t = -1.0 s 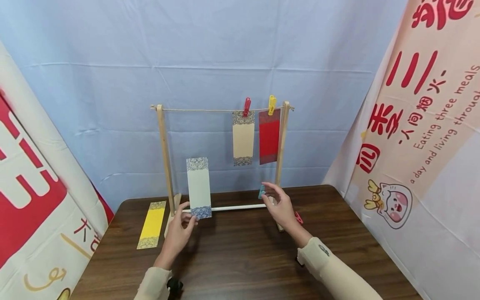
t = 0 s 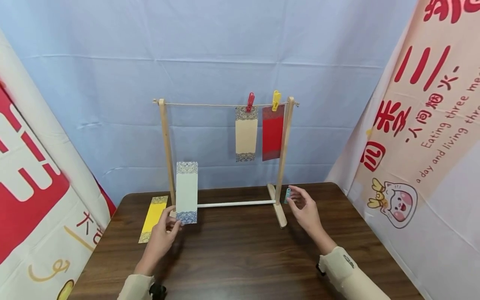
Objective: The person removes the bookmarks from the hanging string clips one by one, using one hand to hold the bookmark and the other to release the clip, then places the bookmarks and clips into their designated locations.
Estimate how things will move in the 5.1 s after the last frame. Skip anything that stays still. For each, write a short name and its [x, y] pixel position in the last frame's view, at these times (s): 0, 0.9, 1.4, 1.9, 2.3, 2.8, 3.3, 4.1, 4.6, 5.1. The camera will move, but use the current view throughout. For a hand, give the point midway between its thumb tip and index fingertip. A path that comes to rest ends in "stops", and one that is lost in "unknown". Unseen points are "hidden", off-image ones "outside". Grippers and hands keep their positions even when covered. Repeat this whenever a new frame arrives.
pale green bookmark with blue patterned ends: [187, 193] [176, 200] [167, 203] [154, 202] [149, 204] [152, 209] [151, 212] [152, 217] stops
blue clip: [288, 195] [303, 198] [303, 199] [302, 200] [304, 201] [305, 203] [305, 207] [304, 209] stops
left hand: [186, 214] [172, 222] [164, 225] [152, 224] [146, 226] [147, 228] [146, 230] [145, 233] stops
right hand: [293, 193] [308, 197] [309, 198] [309, 200] [310, 200] [311, 202] [311, 205] [311, 207] stops

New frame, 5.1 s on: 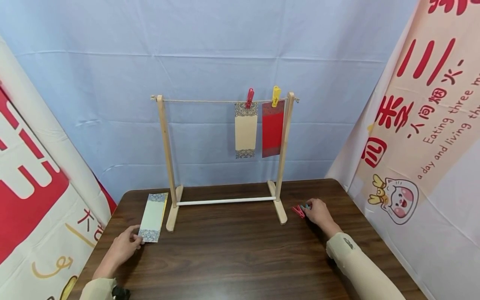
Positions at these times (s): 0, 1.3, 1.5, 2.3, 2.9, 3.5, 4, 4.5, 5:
left hand: [146, 231] [144, 235] [144, 235] [144, 234] [153, 227] [164, 222] [175, 215] [186, 206] [196, 201]
right hand: [311, 206] [311, 206] [311, 206] [310, 204] [302, 195] [297, 189] [294, 179] [287, 166] [281, 156]

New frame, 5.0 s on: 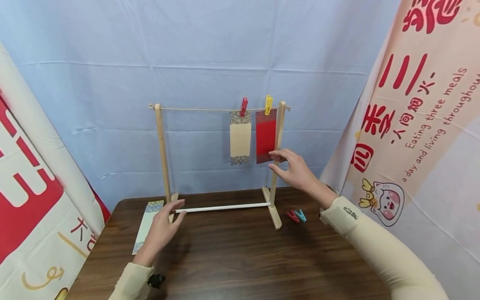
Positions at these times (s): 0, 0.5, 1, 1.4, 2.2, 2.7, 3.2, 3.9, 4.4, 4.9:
left hand: [192, 206] [205, 197] [214, 191] [217, 186] [228, 173] [232, 165] [238, 161] stops
right hand: [274, 161] [269, 148] [264, 133] [262, 125] [256, 111] [253, 103] [249, 102] stops

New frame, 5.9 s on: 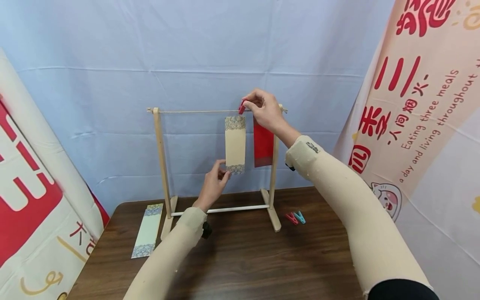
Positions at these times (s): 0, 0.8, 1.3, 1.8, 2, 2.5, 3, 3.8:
beige bookmark with patterned ends: [235, 146] [229, 151] [226, 154] [221, 159] [219, 160] [215, 164] [210, 167] [206, 174]
red clip: [242, 107] [245, 103] [246, 105] [247, 114] [249, 117] [257, 129] [261, 139] [265, 156]
left hand: [235, 167] [230, 172] [227, 176] [222, 180] [221, 181] [218, 186] [213, 189] [208, 196]
right hand: [249, 103] [252, 99] [254, 105] [256, 113] [257, 115] [264, 127] [267, 138] [269, 154]

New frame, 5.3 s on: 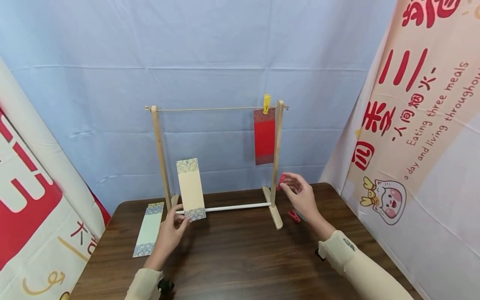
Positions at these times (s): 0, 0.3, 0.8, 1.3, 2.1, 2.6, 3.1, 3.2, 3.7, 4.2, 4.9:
beige bookmark with patterned ends: [191, 190] [188, 194] [182, 202] [173, 207] [155, 220] [147, 225] [145, 227] [145, 227] [143, 230] stops
red clip: [281, 182] [284, 189] [290, 195] [293, 200] [297, 209] [298, 213] [297, 214] [297, 215] [300, 218] [303, 220] [302, 222]
left hand: [193, 211] [190, 216] [183, 224] [173, 229] [153, 243] [145, 247] [142, 249] stops
right hand: [287, 179] [290, 185] [295, 194] [297, 199] [302, 209] [304, 213] [304, 215] [305, 216] [306, 218] [307, 221] [306, 225]

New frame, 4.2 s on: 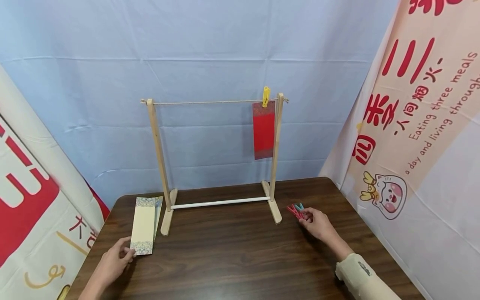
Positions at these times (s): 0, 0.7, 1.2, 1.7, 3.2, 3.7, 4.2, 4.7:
left hand: [139, 243] [140, 242] [140, 243] [140, 243] [138, 250] [139, 247] [150, 236] [165, 227]
right hand: [306, 216] [305, 219] [305, 220] [304, 221] [304, 220] [304, 218] [304, 210] [301, 198]

